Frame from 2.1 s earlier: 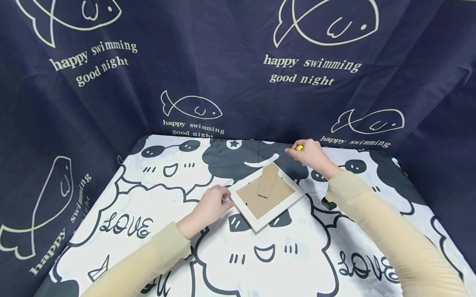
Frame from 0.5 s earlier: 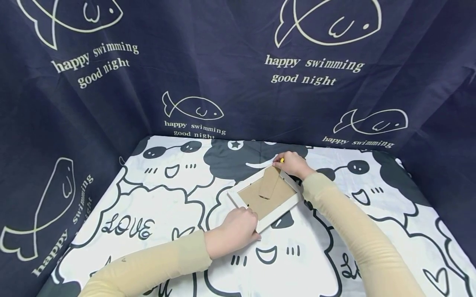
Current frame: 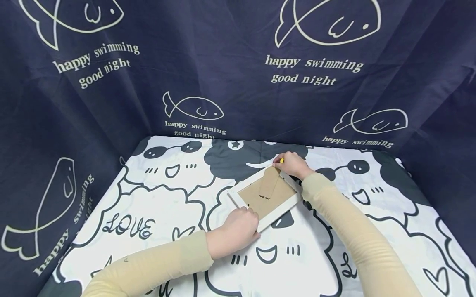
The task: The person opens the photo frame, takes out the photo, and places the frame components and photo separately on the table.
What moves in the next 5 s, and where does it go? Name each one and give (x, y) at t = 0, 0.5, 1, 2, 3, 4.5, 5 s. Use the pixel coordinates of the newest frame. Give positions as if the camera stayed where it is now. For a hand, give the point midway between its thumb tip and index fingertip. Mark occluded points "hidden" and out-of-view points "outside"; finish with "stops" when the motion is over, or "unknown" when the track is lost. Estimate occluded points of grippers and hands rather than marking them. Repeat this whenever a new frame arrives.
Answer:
black and yellow screwdriver: (282, 161) (283, 161) (288, 163) (297, 167) (305, 174) (313, 183) (316, 187)
left hand: (261, 231) (261, 230) (257, 228) (248, 221) (241, 214) (237, 207) (236, 202)
right hand: (278, 164) (280, 165) (285, 166) (295, 171) (302, 179) (310, 191) (312, 195)

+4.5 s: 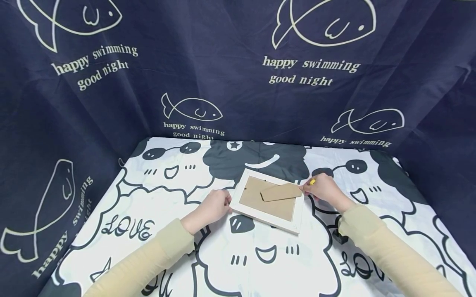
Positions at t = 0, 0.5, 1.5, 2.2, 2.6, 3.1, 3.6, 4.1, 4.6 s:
black and yellow screwdriver: (312, 182) (314, 186) (316, 191) (317, 193) (317, 193) (334, 169) (341, 170) (326, 171) (311, 176)
left hand: (236, 208) (234, 202) (233, 195) (233, 194) (236, 196) (237, 196) (241, 198) (242, 198) (244, 196)
right hand: (308, 190) (310, 195) (310, 200) (311, 202) (312, 202) (326, 174) (366, 145) (368, 157) (350, 169)

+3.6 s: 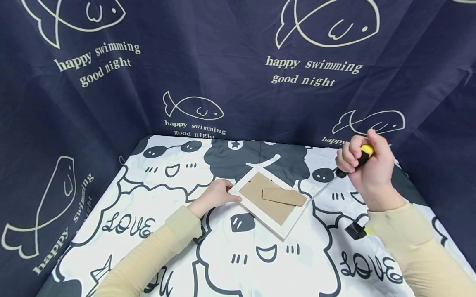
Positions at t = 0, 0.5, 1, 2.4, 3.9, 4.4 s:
black and yellow screwdriver: (344, 171) (328, 171) (313, 176) (294, 190) (278, 174) (264, 159)
right hand: (369, 145) (370, 158) (352, 169) (325, 193) (303, 165) (274, 141)

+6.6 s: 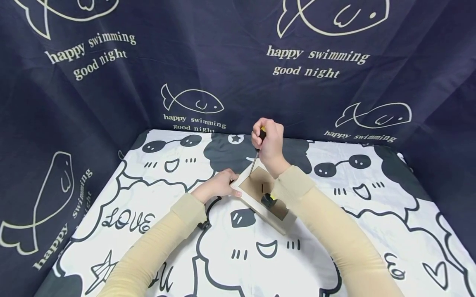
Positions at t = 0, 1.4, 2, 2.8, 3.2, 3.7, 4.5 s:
black and yellow screwdriver: (258, 150) (264, 155) (254, 138) (249, 135) (252, 143) (273, 151) (307, 160)
right hand: (266, 128) (275, 134) (259, 110) (252, 105) (254, 115) (280, 127) (301, 163)

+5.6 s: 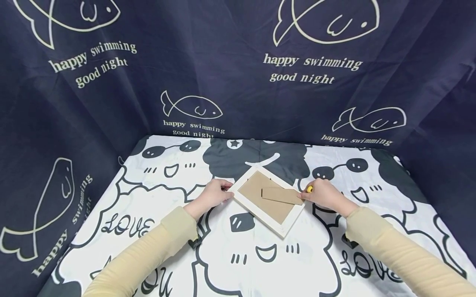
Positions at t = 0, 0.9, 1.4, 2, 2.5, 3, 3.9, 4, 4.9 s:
black and yellow screwdriver: (309, 189) (311, 192) (313, 195) (315, 200) (313, 208) (308, 214) (298, 212) (297, 208) (296, 200)
left hand: (238, 191) (237, 190) (237, 188) (240, 183) (242, 179) (243, 177) (245, 170) (246, 170) (245, 181)
right hand: (308, 198) (309, 201) (310, 204) (311, 212) (308, 219) (304, 225) (294, 223) (292, 220) (291, 204)

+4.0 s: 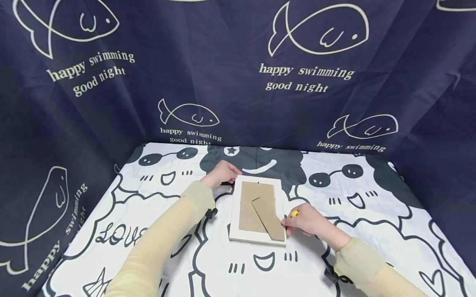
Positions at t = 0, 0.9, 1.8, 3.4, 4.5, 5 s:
black and yellow screwdriver: (294, 214) (293, 205) (290, 196) (347, 187) hidden (343, 189)
left hand: (243, 176) (242, 187) (239, 184) (237, 196) (261, 198) (287, 226)
right hand: (290, 226) (288, 210) (284, 202) (343, 176) (316, 159) (284, 170)

